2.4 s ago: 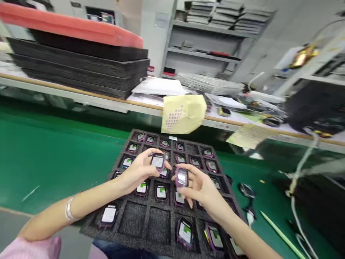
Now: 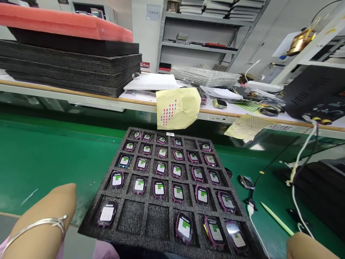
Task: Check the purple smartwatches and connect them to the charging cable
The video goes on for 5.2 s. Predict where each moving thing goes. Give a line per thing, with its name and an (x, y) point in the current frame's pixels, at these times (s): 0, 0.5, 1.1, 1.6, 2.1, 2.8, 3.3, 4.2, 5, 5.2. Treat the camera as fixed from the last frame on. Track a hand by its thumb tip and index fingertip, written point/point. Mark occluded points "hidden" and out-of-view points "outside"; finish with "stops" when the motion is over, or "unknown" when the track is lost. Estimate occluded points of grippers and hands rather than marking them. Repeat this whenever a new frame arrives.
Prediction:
purple smartwatch: hidden hidden (148, 154) (161, 166) (160, 168) (159, 168) (159, 167) (157, 166) (140, 202) (135, 215)
purple smartwatch: hidden hidden (180, 167) (186, 172) (184, 174) (183, 173) (183, 172) (180, 176) (156, 214) (160, 216)

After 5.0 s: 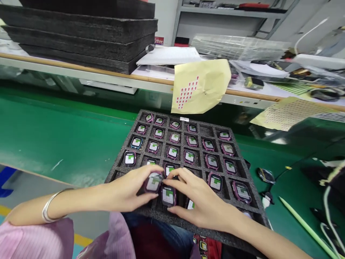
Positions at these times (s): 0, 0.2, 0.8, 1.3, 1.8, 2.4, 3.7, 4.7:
purple smartwatch: (154, 183) (148, 193) hidden hidden (147, 195) stops
purple smartwatch: hidden hidden (112, 182) (112, 179) (114, 174) (162, 162) (169, 168) (173, 169)
left hand: (156, 194)/(167, 169) (146, 204)/(156, 184) (109, 166)/(116, 156) (119, 243)/(134, 246) (105, 158)/(92, 118) (160, 172)/(162, 146) (140, 133)/(141, 130) (139, 133)/(138, 126)
right hand: (173, 208)/(162, 184) (172, 205)/(159, 185) (116, 189)/(122, 177) (121, 186)/(125, 179) (127, 183)/(126, 164) (165, 175)/(163, 149) (168, 167)/(168, 158) (176, 162)/(169, 159)

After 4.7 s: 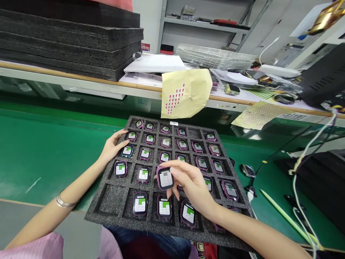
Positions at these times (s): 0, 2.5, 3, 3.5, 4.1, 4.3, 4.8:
purple smartwatch: (165, 178) hidden hidden (185, 166) (183, 171) (185, 174) (179, 171)

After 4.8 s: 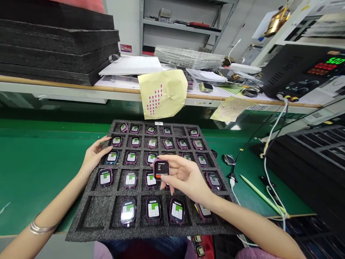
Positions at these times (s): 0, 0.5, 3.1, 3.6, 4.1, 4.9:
black foam tray of lit watches: (160, 177) (160, 177) outside (3, 160) (9, 157) (9, 157)
purple smartwatch with dark screen: hidden hidden (204, 155) (204, 155) (209, 154) (214, 152)
right hand: (163, 177)/(159, 157) (167, 173)/(160, 162) (78, 180)/(91, 148) (38, 157)/(30, 146) (200, 138)/(203, 136) (208, 154)/(216, 155)

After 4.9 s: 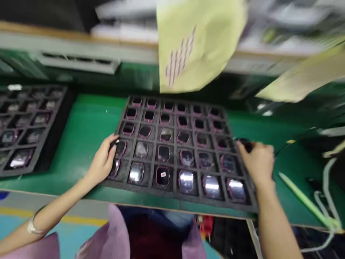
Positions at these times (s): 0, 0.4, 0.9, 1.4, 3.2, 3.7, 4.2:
purple smartwatch with dark screen: (246, 145) (243, 133) (169, 128) (167, 140) (165, 148) (161, 144) (157, 154)
left hand: (115, 153)/(118, 142) (115, 155)/(116, 148) (136, 145)/(138, 129) (163, 140)/(167, 133) (164, 143)/(169, 140) (164, 144)/(166, 139) (162, 157)/(164, 151)
right hand: (236, 147)/(247, 148) (236, 136)/(243, 133) (167, 134)/(169, 119) (164, 148)/(166, 132) unknown

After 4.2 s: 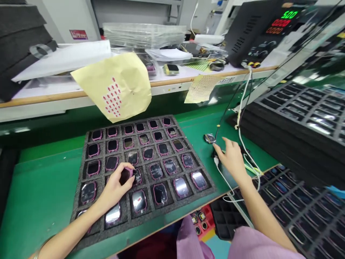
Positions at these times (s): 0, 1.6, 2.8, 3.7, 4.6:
purple smartwatch with dark screen: (126, 176) (130, 172) (117, 171) (118, 172) (117, 174)
white charging cable: (229, 189) hidden (150, 211) (144, 216) (143, 216)
left hand: (131, 176)/(132, 169) (137, 180)/(133, 167) (115, 169)/(120, 163) (121, 175)/(124, 171) (119, 175)/(121, 173)

